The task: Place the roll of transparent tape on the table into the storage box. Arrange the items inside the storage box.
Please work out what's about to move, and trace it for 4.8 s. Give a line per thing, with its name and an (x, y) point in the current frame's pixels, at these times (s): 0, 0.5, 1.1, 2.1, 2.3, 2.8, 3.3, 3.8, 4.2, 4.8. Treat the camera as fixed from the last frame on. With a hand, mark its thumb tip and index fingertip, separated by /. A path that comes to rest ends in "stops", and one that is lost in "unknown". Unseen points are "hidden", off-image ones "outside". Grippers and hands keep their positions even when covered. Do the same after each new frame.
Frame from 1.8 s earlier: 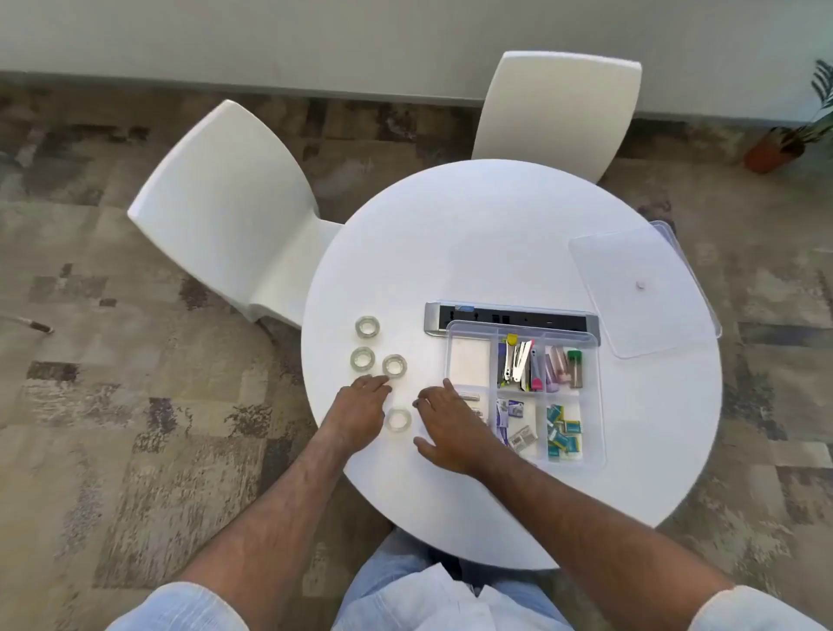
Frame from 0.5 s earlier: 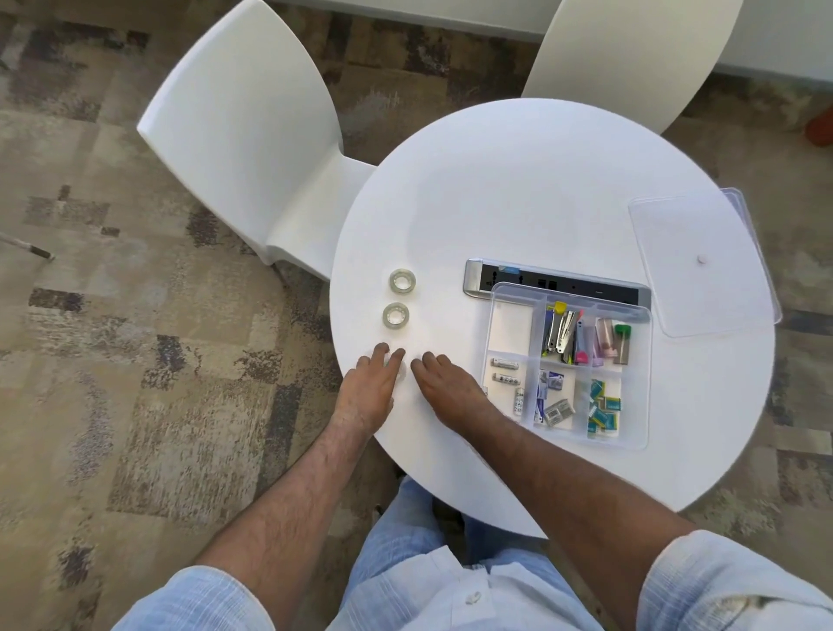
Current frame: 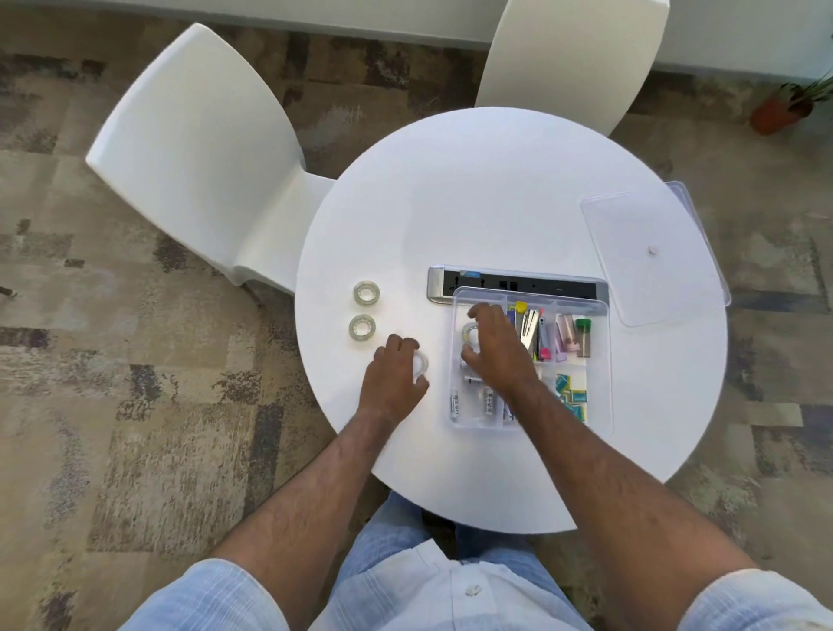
roll of transparent tape: (367, 293) (367, 293) (367, 293) (386, 326) (393, 324) (411, 319) (485, 307) (490, 326) (482, 331) (482, 328)
roll of transparent tape: (362, 328) (362, 328) (364, 322) (379, 347) (388, 358) (398, 356) (466, 335) (470, 330) (470, 330) (469, 322)
roll of transparent tape: (471, 336) (496, 329) hidden (478, 343) stops
roll of transparent tape: (416, 364) (474, 329) hidden (470, 335) (470, 335) hidden hidden hidden hidden hidden
left hand: (419, 379)/(414, 353) (468, 346)/(467, 311) (387, 350)/(369, 324) (384, 362)/(369, 342) (385, 378)/(381, 350) (401, 370)/(394, 345) (474, 350)/(468, 321) (451, 344)/(438, 321) (416, 356)/(398, 326) (416, 354)/(393, 322)
right hand: (469, 350)/(472, 319) (497, 346)/(499, 314) (437, 330)/(435, 309) (404, 341)/(396, 334) (418, 345)/(406, 339) (426, 334)/(420, 325) (488, 324)/(490, 307) (504, 335)/(496, 320) (484, 336)/(477, 324) (476, 337)/(474, 326)

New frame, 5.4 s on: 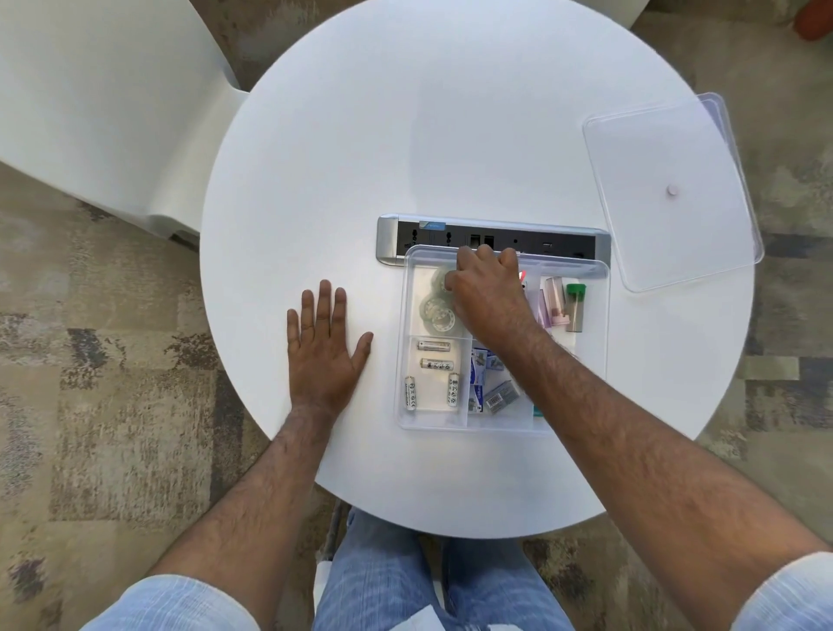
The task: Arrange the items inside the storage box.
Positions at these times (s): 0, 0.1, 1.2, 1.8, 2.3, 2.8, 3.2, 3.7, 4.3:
roll of transparent tape: (444, 282) (443, 283) (439, 280) (425, 278) stops
right hand: (468, 309)/(462, 295) (469, 309)/(462, 295) (473, 301)/(461, 291) (464, 300)/(446, 284) (446, 299)/(437, 278) (447, 317)/(433, 287) (458, 308)/(446, 291) (432, 307)/(445, 299) (428, 305)/(445, 297)

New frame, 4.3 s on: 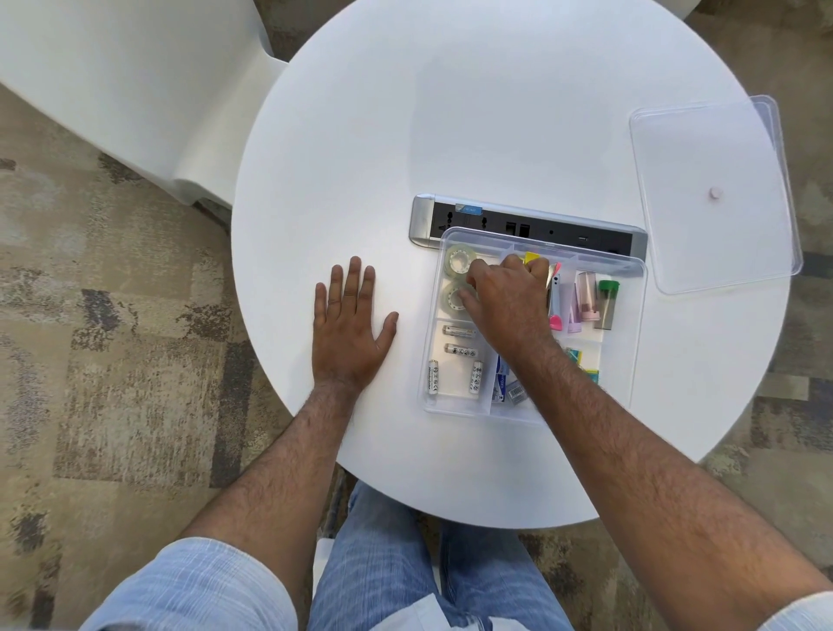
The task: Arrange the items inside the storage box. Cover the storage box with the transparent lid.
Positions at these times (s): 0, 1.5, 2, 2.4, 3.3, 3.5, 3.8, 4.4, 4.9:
transparent plastic lid: (715, 194) (715, 194) (715, 194) (715, 194) (715, 194) (715, 194) (715, 194) (715, 194) (715, 268)
left hand: (386, 312)/(360, 267) (386, 312)/(361, 267) (385, 312)/(360, 267) (386, 312)/(360, 268) (405, 263)/(386, 228) (486, 224)/(467, 182) (610, 203)/(594, 160) (690, 205)/(682, 153) (704, 215)/(690, 179)
right hand: (461, 289)/(478, 283) (475, 310)/(474, 270) (495, 311)/(482, 280) (502, 299)/(480, 250) (585, 307)/(605, 270) (647, 312)/(665, 282) (688, 314)/(703, 293) (702, 343)/(708, 329) (733, 375)/(733, 379)

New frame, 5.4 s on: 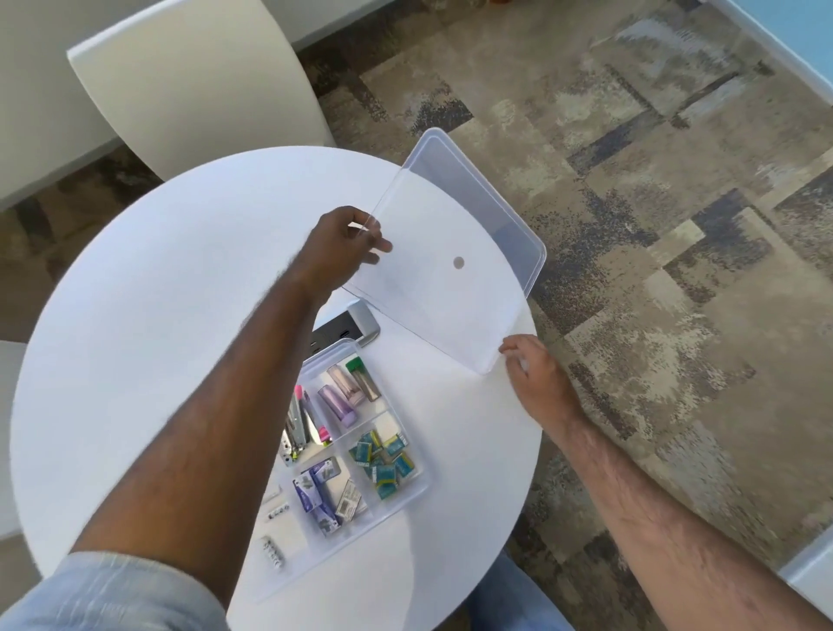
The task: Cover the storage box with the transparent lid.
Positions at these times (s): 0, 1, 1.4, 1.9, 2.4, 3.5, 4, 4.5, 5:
transparent plastic lid: (458, 263) (367, 427) (302, 475) (310, 488) (312, 458) (325, 447) stops
left hand: (365, 234)/(373, 234) (139, 510)/(151, 508) (104, 572)/(74, 542) (171, 565)/(153, 527) (187, 525)/(174, 492) (208, 501)/(198, 476) (227, 544)/(214, 523) (251, 597)/(253, 592) (234, 567)/(229, 557)
right hand: (513, 353)/(503, 349) (484, 385)/(459, 409) (408, 467)/(405, 411) (392, 488)/(386, 456) (392, 452)/(387, 430) (407, 435)/(407, 428) (419, 465)/(425, 461) (431, 486)/(433, 482) (419, 453)/(419, 441)

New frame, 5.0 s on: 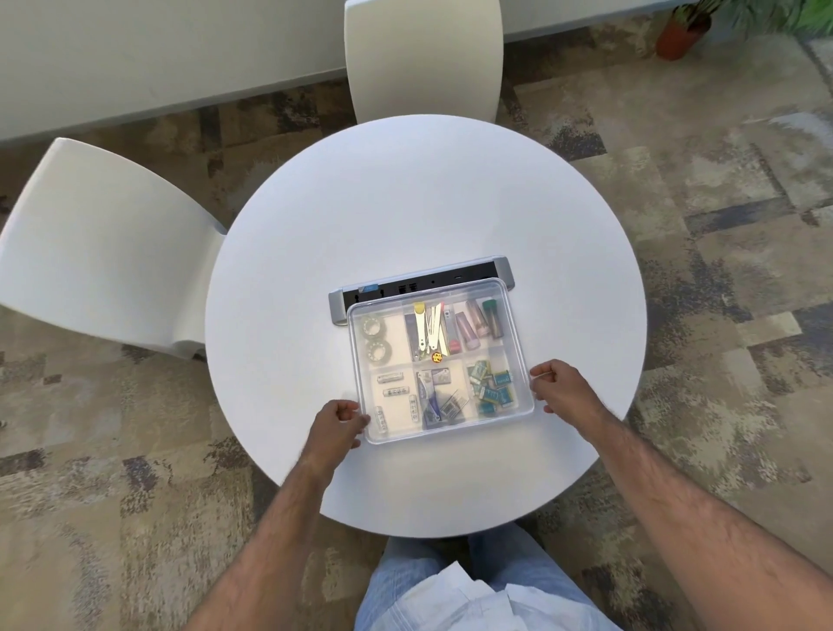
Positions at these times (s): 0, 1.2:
left hand: (361, 413)/(356, 406) (347, 315)/(349, 316)
right hand: (533, 381)/(531, 374) (502, 280)/(501, 285)

